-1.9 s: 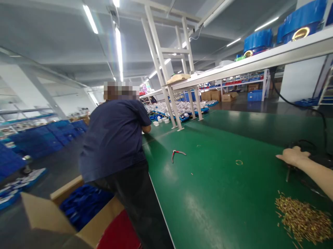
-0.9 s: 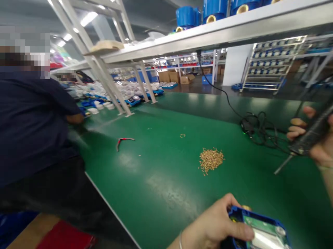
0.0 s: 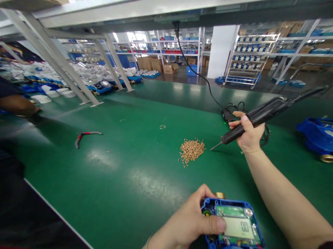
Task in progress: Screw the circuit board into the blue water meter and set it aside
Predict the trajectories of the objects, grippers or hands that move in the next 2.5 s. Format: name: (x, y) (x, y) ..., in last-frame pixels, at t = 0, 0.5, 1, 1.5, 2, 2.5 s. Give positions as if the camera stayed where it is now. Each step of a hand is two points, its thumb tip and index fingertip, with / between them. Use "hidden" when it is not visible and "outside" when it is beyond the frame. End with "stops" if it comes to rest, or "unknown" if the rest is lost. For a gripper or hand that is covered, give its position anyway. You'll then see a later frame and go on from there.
blue water meter with circuit board: (232, 227) (233, 231) (235, 236) (237, 241) stops
black electric screwdriver: (253, 120) (251, 123) (271, 124) (266, 128) stops
left hand: (228, 230)/(213, 204) (230, 229)/(214, 204) (231, 234)/(216, 202) (231, 233)/(222, 186) (232, 233)/(224, 191) (233, 232)/(225, 196)
right hand: (242, 116)/(247, 114) (244, 116)/(252, 114) (286, 106)/(283, 108) (270, 107)/(267, 112) (266, 107)/(263, 113) (264, 108)/(262, 113)

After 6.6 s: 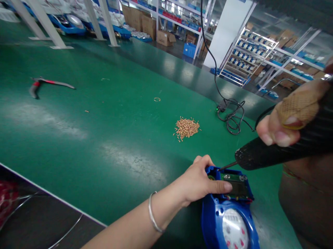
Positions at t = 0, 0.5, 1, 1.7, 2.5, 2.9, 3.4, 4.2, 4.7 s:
blue water meter with circuit board: (230, 210) (231, 212) (235, 206) (238, 201) (239, 205) (242, 209) (238, 208) (237, 203) (239, 203)
black electric screwdriver: hidden hidden outside (255, 175) (264, 189) stops
left hand: (236, 192)/(216, 175) (236, 188)/(214, 173) (234, 181)/(216, 167) (233, 181)/(215, 168) (239, 196)/(217, 158) (234, 194)/(232, 171) (229, 190)/(231, 154) (233, 206)/(228, 162) (237, 213)/(222, 163)

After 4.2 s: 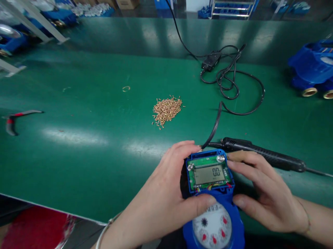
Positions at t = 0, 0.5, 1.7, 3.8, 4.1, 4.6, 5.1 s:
blue water meter with circuit board: (211, 201) (214, 199) (216, 205) (208, 195) (208, 191) (211, 200) (213, 201)
left hand: (210, 200)/(200, 151) (213, 210)/(196, 152) (210, 197)/(195, 152) (209, 198)/(198, 163) (203, 194)/(197, 163) (202, 186)/(194, 158) (202, 179)/(193, 154)
right hand: (236, 205)/(228, 163) (238, 222)/(225, 152) (229, 205)/(226, 147) (252, 163)/(236, 136) (178, 101)/(183, 98) (170, 89)/(175, 86) (230, 189)/(228, 191)

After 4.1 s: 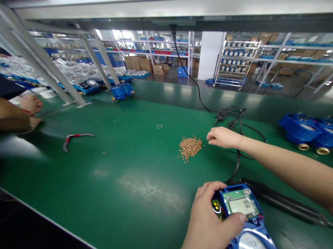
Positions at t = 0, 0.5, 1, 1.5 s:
blue water meter with circuit board: (245, 220) (249, 229) stops
left hand: (240, 223)/(230, 191) (238, 213)/(226, 186) (237, 206)/(224, 183) (239, 208)/(227, 184)
right hand: (206, 139)/(209, 137) (205, 131)/(206, 129) (264, 219)/(263, 220) (265, 222)/(259, 215)

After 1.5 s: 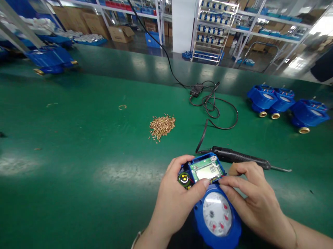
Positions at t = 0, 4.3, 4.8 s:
left hand: (204, 181)/(194, 160) (209, 177)/(199, 158) (210, 179)/(199, 159)

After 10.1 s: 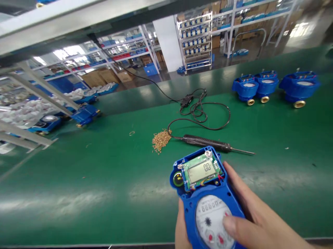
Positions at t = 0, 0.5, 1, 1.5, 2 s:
blue water meter with circuit board: (208, 201) (300, 145) (289, 113) (274, 105) (279, 105)
blue water meter: (300, 86) (300, 86) (300, 86) (300, 86) (281, 69)
right hand: (228, 210)/(221, 166) (321, 137)/(316, 136) (305, 103)/(299, 104) (291, 91)/(300, 85) (282, 75)/(283, 73)

